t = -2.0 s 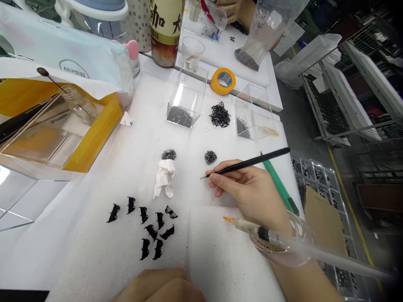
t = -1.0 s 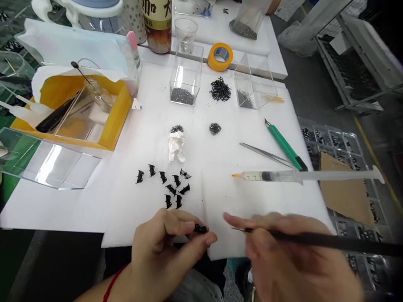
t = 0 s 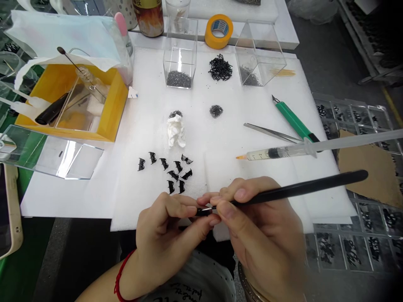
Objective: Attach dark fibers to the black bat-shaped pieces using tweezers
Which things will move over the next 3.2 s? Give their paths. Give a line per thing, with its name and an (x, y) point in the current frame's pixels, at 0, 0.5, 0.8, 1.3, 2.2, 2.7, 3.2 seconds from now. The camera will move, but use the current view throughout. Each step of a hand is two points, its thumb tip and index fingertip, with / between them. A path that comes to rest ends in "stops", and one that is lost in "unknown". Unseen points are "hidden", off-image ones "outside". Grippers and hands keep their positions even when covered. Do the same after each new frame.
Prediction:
black tweezers: (288, 192) (292, 189) (283, 179) (264, 178) (262, 178) (263, 178) (280, 187)
right hand: (223, 205)/(241, 199) (221, 205)/(237, 201) (219, 202)/(234, 198) (222, 199)/(236, 191) (220, 199)/(235, 193) (219, 200)/(235, 195) (238, 204)/(244, 210)

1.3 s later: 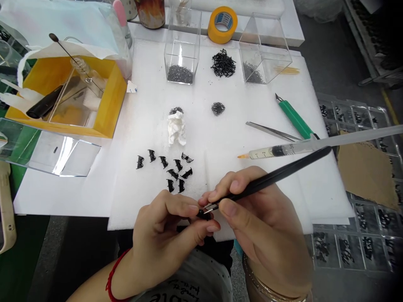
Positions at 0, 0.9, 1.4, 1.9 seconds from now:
black tweezers: (269, 180) (267, 180) (268, 180) (287, 189)
right hand: (224, 200)/(239, 192) (222, 200)/(238, 194) (221, 201)/(238, 196) (242, 206)/(248, 212)

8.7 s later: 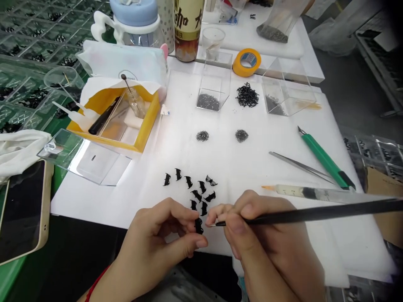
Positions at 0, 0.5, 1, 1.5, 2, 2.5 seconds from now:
black tweezers: (305, 215) (271, 200) (271, 198) (275, 201) (273, 200) (270, 199)
left hand: (205, 239)/(197, 222) (203, 233)/(199, 218) stops
right hand: (235, 218)/(243, 221) (226, 211)/(229, 207) stops

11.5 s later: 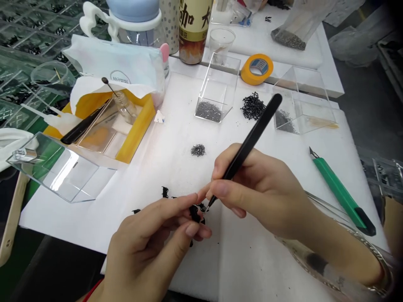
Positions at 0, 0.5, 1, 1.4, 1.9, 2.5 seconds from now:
black tweezers: (244, 151) (248, 152) (254, 151) (249, 153) (245, 153) (245, 154)
left hand: (195, 223)/(204, 196) (197, 222)/(203, 206) (197, 219)/(204, 205) (198, 219)/(203, 204) (195, 219)/(201, 205) (197, 220)/(202, 208)
right hand: (211, 187)/(217, 179) (210, 194)/(217, 184) (212, 200)/(221, 186) (211, 201)/(219, 189) (210, 202)/(218, 190) (210, 196)/(218, 188)

